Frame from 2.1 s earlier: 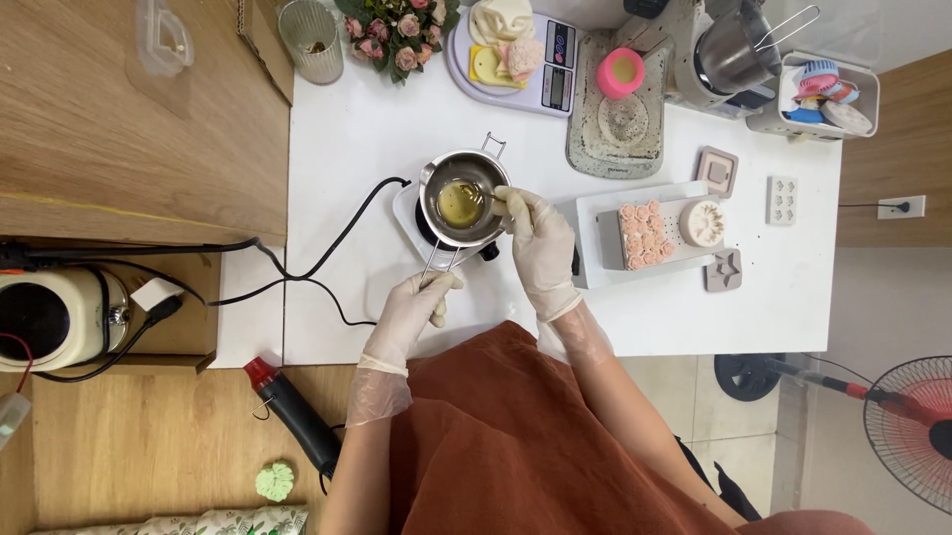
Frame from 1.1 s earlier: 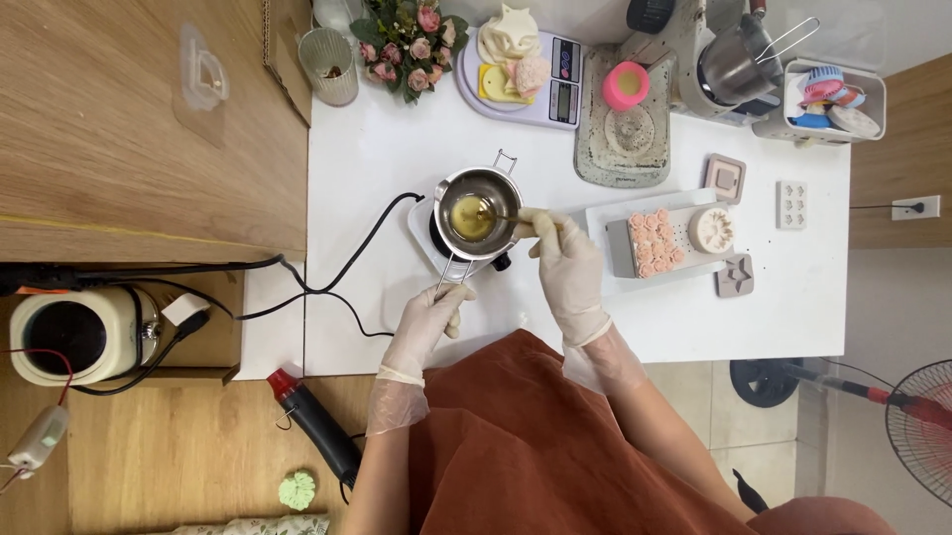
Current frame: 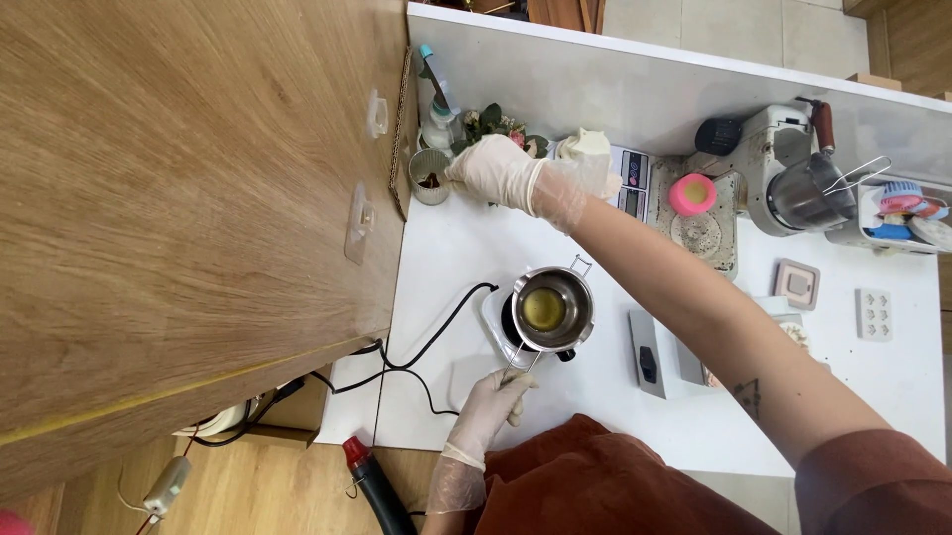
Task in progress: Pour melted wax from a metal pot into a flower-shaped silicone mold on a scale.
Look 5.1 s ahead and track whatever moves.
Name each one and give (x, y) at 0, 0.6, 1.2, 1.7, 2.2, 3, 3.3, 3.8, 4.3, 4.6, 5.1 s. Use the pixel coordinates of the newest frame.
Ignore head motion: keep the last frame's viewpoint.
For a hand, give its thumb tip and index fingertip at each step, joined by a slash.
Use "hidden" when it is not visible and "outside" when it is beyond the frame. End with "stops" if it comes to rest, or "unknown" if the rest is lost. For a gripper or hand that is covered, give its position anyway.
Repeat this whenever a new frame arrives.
stainless steel melting pot: (550, 309) (550, 305) (552, 304) (548, 306) (550, 309) (551, 313) (536, 307) (515, 308) (536, 309) (535, 308) (603, 324)
small gold spoon: (445, 175) (449, 167) (451, 174) (515, 221) (567, 255) (605, 328) (594, 338) (587, 351) (643, 393) (695, 413) (842, 383)
left hand: (531, 378)/(533, 384) (524, 373)/(533, 381) (529, 371)/(537, 382) (523, 372)/(530, 385) (525, 380)/(532, 388) (526, 387)/(529, 396) (521, 383)/(526, 388) (510, 387)/(505, 379) (526, 374)/(535, 382) (514, 362)/(516, 393) (593, 399)/(585, 435)
right hand: (448, 178)/(444, 173) (461, 166)/(455, 157) (468, 185)/(458, 172) (573, 207)/(546, 208) (623, 246)/(590, 251) (653, 334)/(626, 327) (639, 347)/(609, 335) (630, 352)/(593, 343) (705, 401)/(669, 389) (751, 425)/(720, 415) (899, 413)/(873, 400)

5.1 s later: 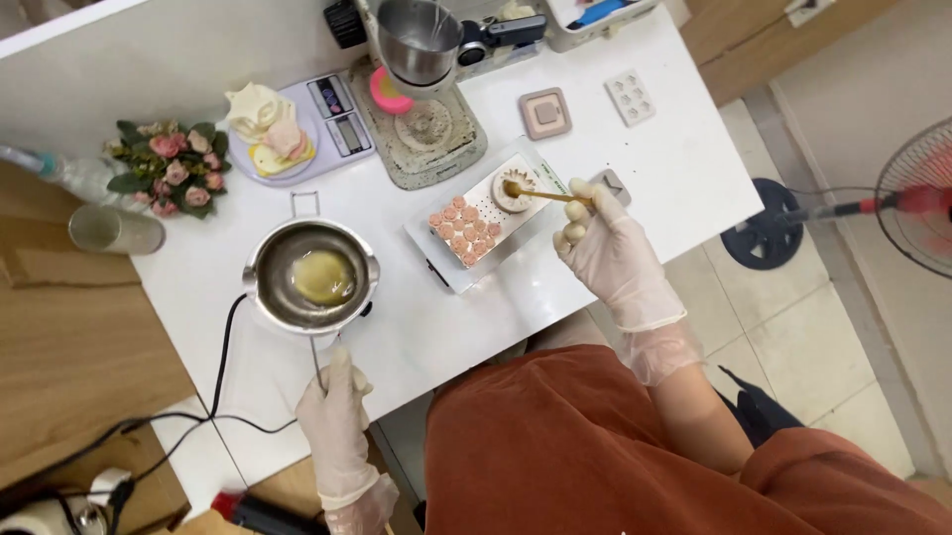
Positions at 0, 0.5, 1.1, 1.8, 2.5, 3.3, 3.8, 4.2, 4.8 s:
stainless steel melting pot: (311, 276) (393, 243) (453, 214) (461, 211) (459, 208) (455, 206) (456, 203) (456, 202) (462, 197)
small gold spoon: (544, 195) (555, 153) (531, 158) (524, 165) (533, 165) stops
left hand: (341, 348)/(358, 381) (449, 309)/(466, 333) (496, 280)/(489, 299) (501, 279)/(488, 292) (497, 275)/(487, 296) (492, 275)/(484, 301) (491, 272)/(484, 300) (492, 271)/(483, 294) (495, 267)/(487, 287)
right hand: (599, 191)/(575, 193) (611, 121)/(585, 133) (581, 119)/(555, 136) (578, 129)/(548, 147) (581, 135)/(551, 152) stops

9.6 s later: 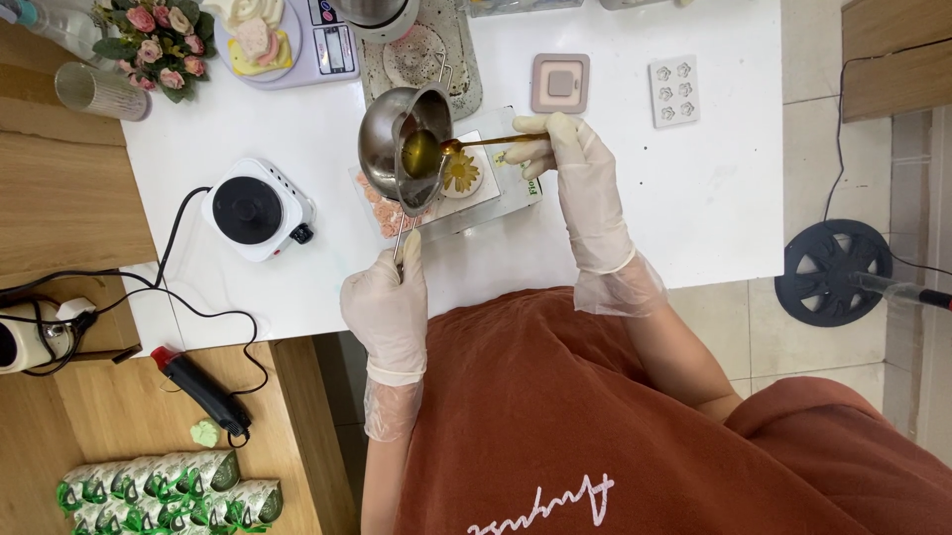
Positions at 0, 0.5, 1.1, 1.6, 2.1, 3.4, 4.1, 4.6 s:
small gold spoon: (495, 141) (496, 141) (498, 142) (499, 141) (499, 142) (500, 142) (487, 142) (491, 160)
right hand: (557, 121)/(523, 128) (560, 118)/(525, 127) (561, 120)/(526, 129) (561, 121)/(526, 127) (562, 120)/(527, 128) (563, 123)/(530, 129) (555, 128)/(522, 139) (543, 146)/(514, 154)

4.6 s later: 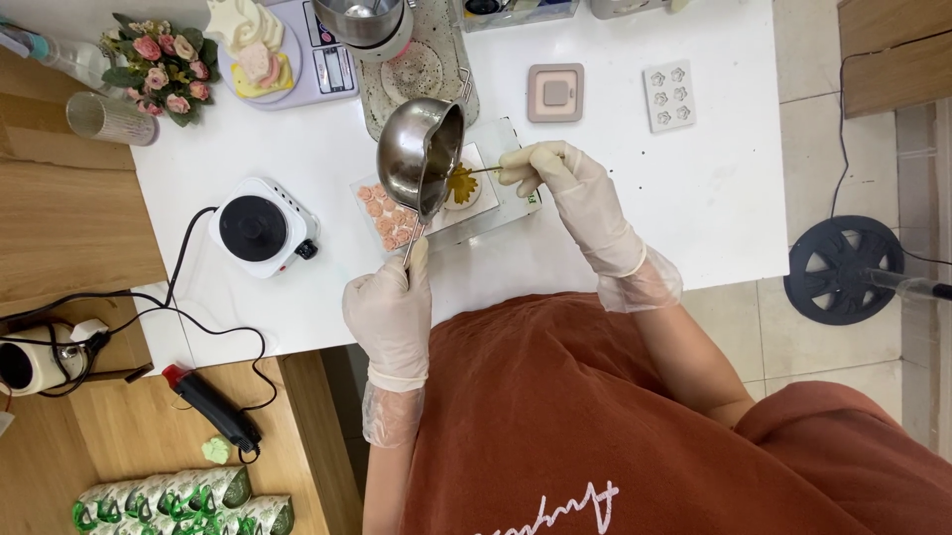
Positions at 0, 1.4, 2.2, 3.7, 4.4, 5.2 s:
small gold spoon: (488, 168) (476, 156) (482, 144) (490, 133) (491, 148) (493, 142)
right hand: (538, 153)/(510, 162) (520, 134)/(498, 151) (531, 124)/(505, 142) (542, 118)/(514, 132) (541, 133)/(515, 149) (541, 130)/(515, 142)

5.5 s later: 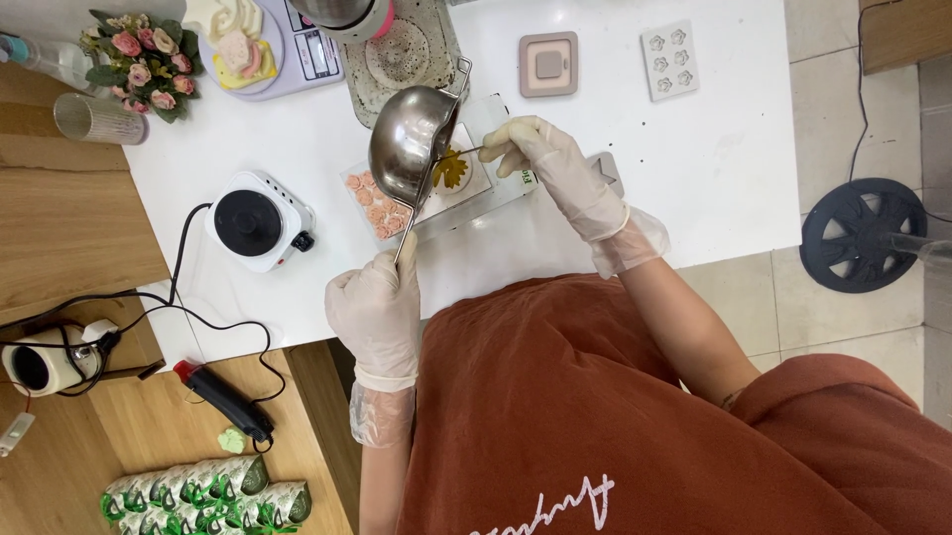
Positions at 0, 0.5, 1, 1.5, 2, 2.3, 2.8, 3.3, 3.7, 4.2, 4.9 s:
small gold spoon: (472, 150) (480, 121) (475, 130) (481, 117) (483, 120) (487, 116) (484, 130) (478, 121) (476, 126) (471, 130) (488, 152)
right hand: (518, 127)/(490, 148) (532, 104)/(506, 120) (529, 113)/(499, 129) (542, 96)/(509, 114) (541, 103)/(508, 110) (543, 103)/(509, 106) (534, 112)/(508, 120) (523, 110)/(494, 115) (521, 115)/(492, 119) (513, 119)/(485, 124) (535, 127)/(513, 141)

